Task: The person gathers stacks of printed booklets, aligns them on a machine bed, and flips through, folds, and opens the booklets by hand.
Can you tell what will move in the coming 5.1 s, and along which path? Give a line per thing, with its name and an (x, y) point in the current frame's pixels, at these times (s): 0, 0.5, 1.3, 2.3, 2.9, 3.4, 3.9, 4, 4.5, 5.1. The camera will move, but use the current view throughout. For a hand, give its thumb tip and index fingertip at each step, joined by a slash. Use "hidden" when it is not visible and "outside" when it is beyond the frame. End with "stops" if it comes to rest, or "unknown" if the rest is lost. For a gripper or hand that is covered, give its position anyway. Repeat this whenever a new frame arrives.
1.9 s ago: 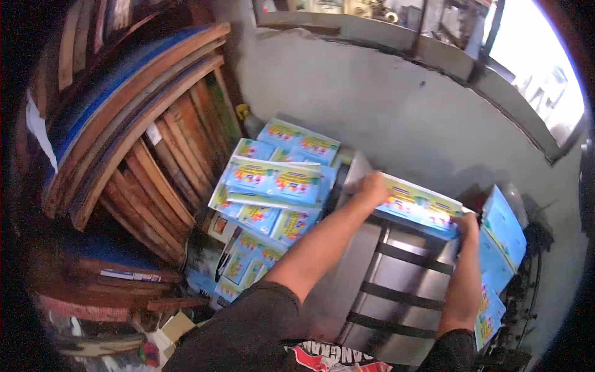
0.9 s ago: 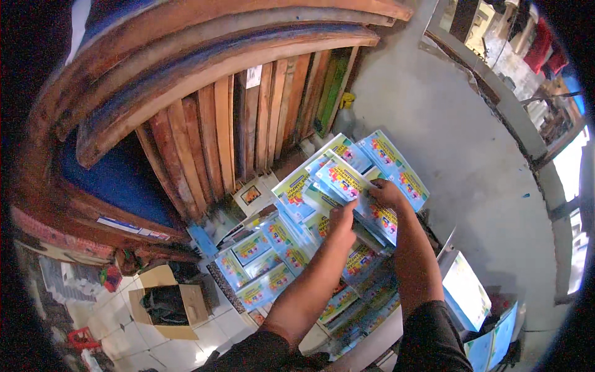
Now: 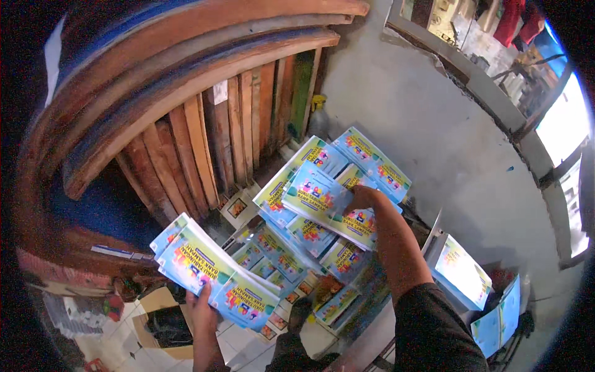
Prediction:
thick stack of blue booklets: (216, 274) (218, 290) (429, 354) (420, 358) (421, 351) (403, 370) (401, 370) (401, 369) outside outside
small stack of blue booklets: (330, 205) (336, 212) outside hidden hidden hidden hidden hidden hidden hidden
left hand: (209, 285)/(199, 271) (206, 310)/(196, 295) outside outside outside/(455, 346) outside/(445, 365) outside/(446, 358) outside/(448, 357) outside/(458, 360) outside
right hand: (346, 216)/(347, 201) (351, 222)/(351, 205) outside outside outside outside outside outside outside outside

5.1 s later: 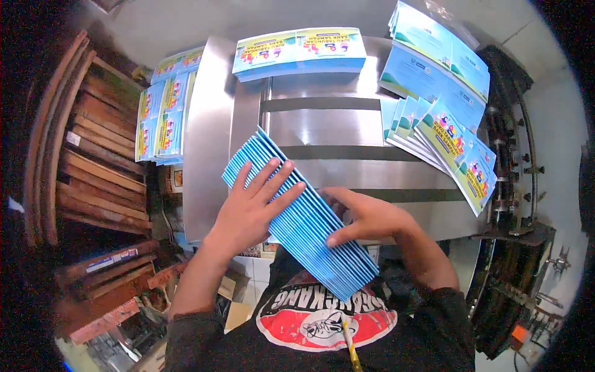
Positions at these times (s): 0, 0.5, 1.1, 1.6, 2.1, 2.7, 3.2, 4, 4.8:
thick stack of blue booklets: (299, 216) (292, 216) (288, 218) (284, 218) (283, 219) (282, 220) (281, 220) (278, 219) (292, 216)
left hand: (279, 216)/(301, 185) (273, 214)/(296, 190) (269, 214)/(292, 194) (269, 215)/(289, 196) (268, 217)/(287, 198) (265, 216)/(286, 196) (265, 220)/(287, 198) (265, 225)/(284, 199) (278, 229)/(297, 191)
right hand: (330, 246)/(322, 193) (322, 245)/(319, 200) (323, 231)/(321, 212) (308, 251)/(317, 211) (307, 252)/(315, 213) (310, 247)/(303, 218) (298, 256)/(300, 214) (291, 268)/(297, 227) (316, 256)/(313, 201)

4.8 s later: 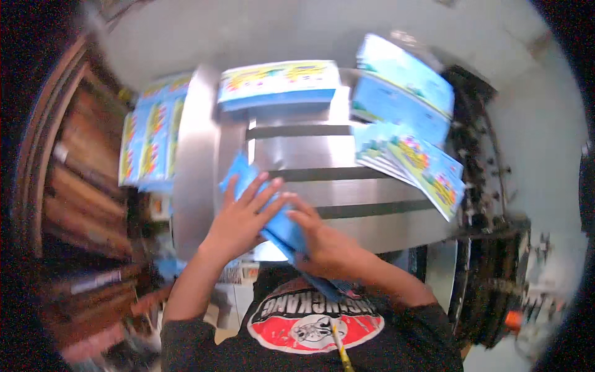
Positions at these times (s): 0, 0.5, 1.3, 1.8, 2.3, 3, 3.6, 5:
thick stack of blue booklets: (279, 223) (325, 214) (312, 230) (301, 240) (303, 242) (300, 191) (320, 210) (283, 72)
left hand: (265, 239)/(282, 201) (306, 233)/(313, 197) (264, 240)/(248, 190) (295, 268)/(316, 234) (289, 280)/(298, 271) (251, 201)/(264, 203) (323, 243)/(330, 210) (230, 58)/(221, 67)
right hand: (302, 258)/(297, 208) (393, 241)/(388, 209) (377, 263)/(391, 233) (340, 270)/(329, 216) (321, 261)/(315, 224) (322, 227)/(330, 194) (383, 245)/(404, 200) (314, 53)/(324, 59)

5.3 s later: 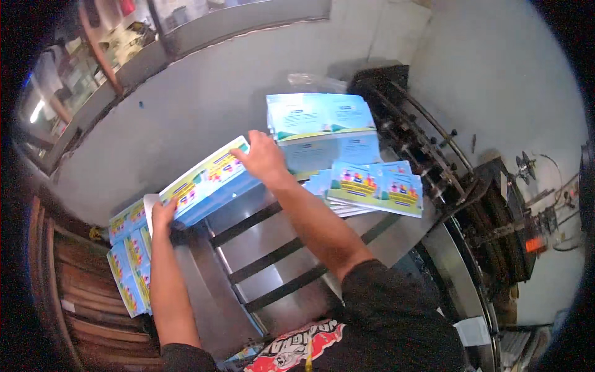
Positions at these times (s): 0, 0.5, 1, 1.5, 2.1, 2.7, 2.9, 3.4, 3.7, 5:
thin bunch of colorful booklets: (370, 190) (381, 198) (354, 265) (341, 277) (319, 294) (315, 292) (313, 290) (311, 285) (319, 284) (326, 287)
bunch of pale blue booklets: (330, 153) (330, 153) (330, 153) (345, 184) (345, 198) (355, 207) (349, 196) (354, 144) (325, 114) (326, 108)
left hand: (176, 199)/(165, 205) (285, 240)/(265, 231) (339, 296)/(310, 275) (316, 321)/(306, 318) (289, 321)/(275, 313) (280, 325)/(267, 319) (276, 320)/(263, 312) (268, 309)/(257, 299) (279, 302)/(264, 292) (306, 324)/(274, 306)
right hand: (248, 155)/(262, 141) (412, 199)/(406, 169) (423, 254)/(418, 246) (379, 210)/(372, 188) (368, 202)/(359, 172) (377, 210)/(366, 198) (376, 207)/(367, 197) (380, 158)/(373, 141) (340, 102)/(335, 79) (378, 286)/(382, 251)

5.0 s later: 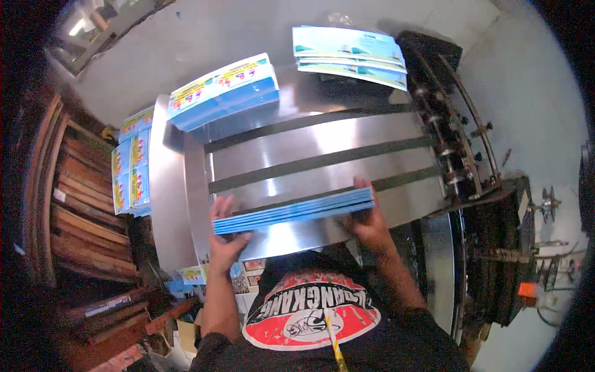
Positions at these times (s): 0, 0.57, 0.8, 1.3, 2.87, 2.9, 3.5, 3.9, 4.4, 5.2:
thin bunch of colorful booklets: (294, 211) (304, 206) (304, 206) (301, 204) (320, 213) (320, 216) (321, 210) (321, 203) (316, 201) (330, 204)
left hand: (250, 233)/(225, 201) (252, 226)/(242, 215) (249, 225)/(240, 217) (246, 223)/(236, 215) (263, 230)/(254, 222) (263, 230)/(253, 223) (263, 228)/(253, 220) (260, 227)/(250, 218) (255, 224)/(246, 216) (261, 221)/(248, 210)
right hand: (347, 222)/(362, 181) (362, 221)/(369, 197) (366, 227)/(365, 212) (362, 244)/(358, 232) (377, 216)/(373, 208) (377, 216)/(371, 209) (374, 217)/(368, 210) (379, 215)/(398, 184) (382, 221)/(392, 197) (387, 226)/(395, 198)

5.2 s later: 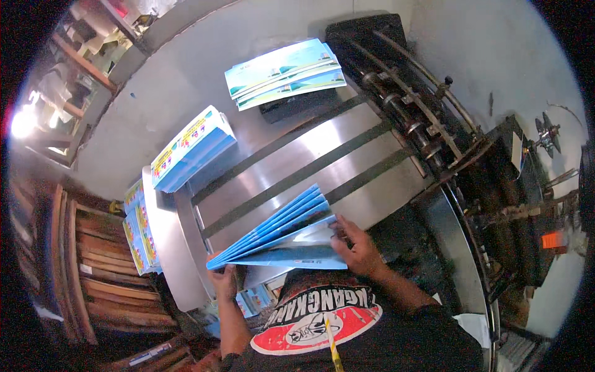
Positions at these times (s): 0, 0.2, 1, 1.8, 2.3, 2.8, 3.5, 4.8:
thin bunch of colorful booklets: (279, 234) (287, 231) (315, 224) (307, 224) (288, 238) (280, 244) (279, 238) (283, 235)
left hand: (233, 261)/(222, 254) (235, 262)/(222, 252) (251, 259)/(241, 253) (243, 256)/(235, 252) (243, 269)/(233, 264) (242, 271)/(233, 265) (236, 265)/(229, 261) (236, 265)/(229, 258)
right hand: (334, 242)/(338, 212) (341, 243)/(346, 211) (362, 235)/(371, 204) (355, 228)/(359, 208) (320, 233)/(342, 214) (321, 228)/(326, 223) (322, 234)/(321, 228) (324, 240)/(319, 225)

